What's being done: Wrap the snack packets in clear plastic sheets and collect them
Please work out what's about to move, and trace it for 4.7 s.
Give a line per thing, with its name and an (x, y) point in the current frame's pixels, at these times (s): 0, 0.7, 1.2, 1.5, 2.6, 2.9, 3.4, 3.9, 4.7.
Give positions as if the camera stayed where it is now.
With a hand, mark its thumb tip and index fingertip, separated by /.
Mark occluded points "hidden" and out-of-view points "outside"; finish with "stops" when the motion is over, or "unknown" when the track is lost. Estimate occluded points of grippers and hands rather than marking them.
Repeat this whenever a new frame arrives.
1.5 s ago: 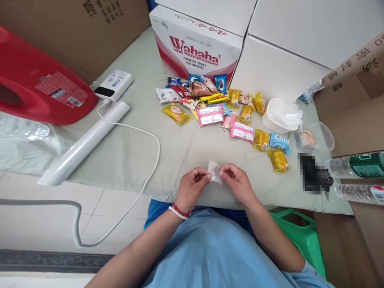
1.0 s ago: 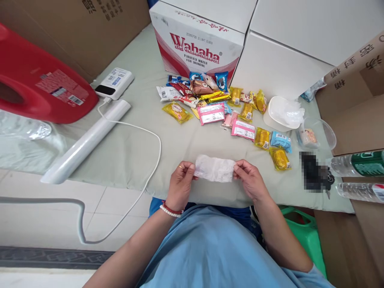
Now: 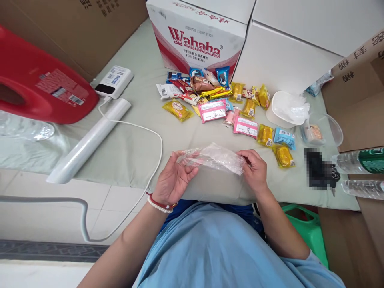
clear plastic sheet: (213, 158) (210, 168) (217, 165) (217, 167) (226, 170) (220, 174) (222, 169) (213, 160) (219, 159)
left hand: (178, 150)/(186, 155) (211, 172)/(210, 183) (204, 170)/(201, 175) (160, 156)/(179, 156) (195, 149)/(194, 161) (202, 152)/(201, 164) (223, 187)/(219, 173) (186, 194)/(190, 196) (217, 200)/(216, 203)
right hand: (240, 159)/(234, 156) (245, 157)/(244, 154) (236, 166)/(234, 168) (251, 169)/(253, 170) (264, 169)/(266, 170) (240, 166)/(243, 158) (221, 157)/(225, 164) (230, 146)/(236, 144) (212, 132)/(221, 131)

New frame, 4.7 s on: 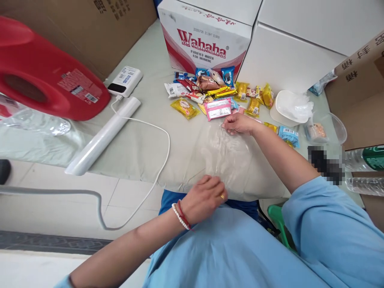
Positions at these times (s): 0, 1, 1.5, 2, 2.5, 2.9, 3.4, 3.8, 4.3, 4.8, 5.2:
clear plastic sheet: (224, 155) (225, 158) (222, 158) (228, 154) (233, 158) (229, 157) (219, 162) stops
pink snack packet: (250, 124) (250, 124) (250, 124) (250, 124) (250, 124) (250, 124) (250, 124) (247, 117) (218, 110) (210, 156) (211, 155)
pink snack packet: (218, 109) (218, 109) (218, 109) (218, 109) (218, 109) (218, 109) (218, 109) (218, 109) (213, 112) (205, 156) (206, 155)
left hand: (223, 193)/(222, 196) (195, 153)/(189, 145) (190, 147)/(188, 151) (195, 158)/(202, 158) (209, 149)/(213, 146) (203, 153)/(206, 152) (194, 178)/(187, 175) (190, 168)/(188, 176) (189, 170)/(190, 174) (188, 170)/(197, 156) (189, 170)/(198, 158)
right hand: (218, 129)/(226, 129) (228, 173)/(220, 167) (237, 165)/(231, 161) (213, 176)/(204, 169) (208, 190)/(200, 181) (213, 202)/(203, 187) (253, 139)/(250, 127) (241, 126)/(248, 109) (219, 119)/(214, 100) (211, 167)/(208, 146) (208, 166)/(209, 145)

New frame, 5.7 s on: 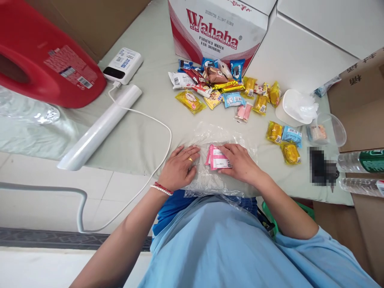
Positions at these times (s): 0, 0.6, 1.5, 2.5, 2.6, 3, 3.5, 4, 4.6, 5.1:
clear plastic sheet: (221, 160) (221, 160) (217, 161) (224, 149) (222, 150) (221, 149) (216, 155) (219, 159) (237, 163) (234, 163)
pink snack packet: (221, 158) (223, 157) (227, 158) (227, 158) (228, 159) (228, 159) (222, 158) (222, 159) (229, 159) (229, 160)
pink snack packet: (215, 157) (221, 158) (226, 160) (226, 160) (227, 161) (228, 160) (220, 159) (220, 160) (229, 160) (229, 161)
left hand: (195, 166)/(203, 156) (195, 166)/(203, 155) (185, 183)/(191, 185) (211, 150)/(214, 144) (220, 156)/(224, 153) (223, 156)/(227, 152) (195, 146)/(199, 146) (210, 149)/(203, 148) (230, 163)/(240, 159) (230, 163)/(235, 154)
right hand: (221, 168)/(218, 147) (223, 166)/(220, 147) (244, 198)/(238, 196) (240, 138)/(240, 129) (230, 138)/(232, 128) (229, 140)/(228, 141) (226, 164)/(213, 160) (224, 168)/(213, 164) (260, 161)/(252, 157) (245, 167)/(243, 168)

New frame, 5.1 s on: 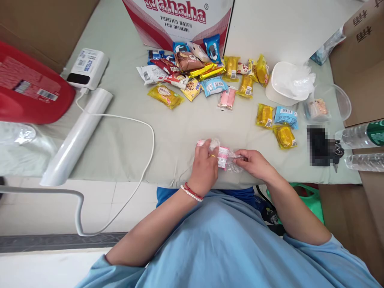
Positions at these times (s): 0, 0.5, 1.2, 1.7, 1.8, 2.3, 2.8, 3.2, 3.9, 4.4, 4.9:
clear plastic sheet: (221, 156) (211, 152) (208, 155) (215, 149) (214, 149) (365, 65) (339, 87) (319, 104) stops
pink snack packet: (214, 154) (211, 152) (208, 155) (215, 153) (215, 152) (364, 73) (340, 91) (319, 107) stops
pink snack packet: (214, 155) (211, 153) (208, 156) (215, 148) (214, 148) (365, 65) (341, 85) (319, 103) stops
clear plastic sheet: hidden hidden hidden hidden hidden hidden hidden (300, 81) (301, 79) (298, 78) (218, 154)
left hand: (215, 158)/(220, 148) (218, 161)/(223, 155) (209, 154)/(202, 148) (222, 173)/(224, 158) (218, 173)/(220, 158) (181, 169)/(179, 162) (183, 169)/(186, 164) (179, 160)/(183, 158) (180, 161)/(185, 161) (181, 162)/(185, 161) (222, 156)/(213, 149)
right hand: (233, 160)/(232, 160) (223, 150)/(221, 151) (216, 152)/(212, 152) (221, 154)/(220, 151) (224, 153)/(224, 148) (371, 76)/outside unknown

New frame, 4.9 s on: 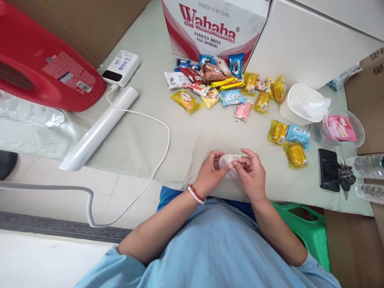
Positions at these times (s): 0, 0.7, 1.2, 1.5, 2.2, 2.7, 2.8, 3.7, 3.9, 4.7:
clear plastic sheet: (230, 163) (218, 159) (216, 156) (217, 148) (216, 155) (222, 161) (223, 161) (211, 172) (214, 175) (210, 166)
left hand: (234, 166)/(225, 157) (219, 166)/(214, 169) (213, 168)/(208, 167) (208, 164)/(204, 166) (214, 168)/(210, 170) (219, 171)/(213, 166) (218, 168)/(212, 168) (198, 172)/(195, 167) (198, 186)/(202, 166) (195, 157)/(194, 163)
right hand: (234, 162)/(239, 152) (231, 162)/(234, 162) (240, 164)/(238, 161) (230, 160)/(232, 161) (226, 175)/(222, 166) (225, 168)/(223, 170) (226, 168)/(224, 169) (222, 177)/(216, 170) (227, 166)/(223, 172) (235, 165)/(237, 165)

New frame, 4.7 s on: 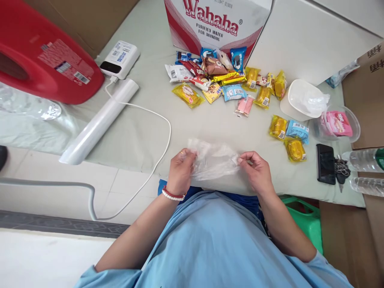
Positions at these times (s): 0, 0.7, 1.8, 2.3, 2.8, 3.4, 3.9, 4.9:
clear plastic sheet: (213, 160) (223, 157) (230, 152) (237, 145) (213, 157) (220, 148) (215, 159) (214, 159)
left hand: (199, 150)/(198, 156) (198, 151)/(194, 153) (196, 152)/(194, 161) (224, 165)/(217, 161) (183, 150)/(178, 156) (210, 157)/(205, 145) (181, 148)/(178, 149) (186, 131)/(186, 134)
right hand: (238, 158)/(240, 159) (262, 156)/(262, 156) (205, 161)/(211, 167) (218, 164)/(220, 167) (239, 160)/(240, 166) (218, 154)/(220, 150) (241, 147)/(241, 154) (232, 130)/(232, 133)

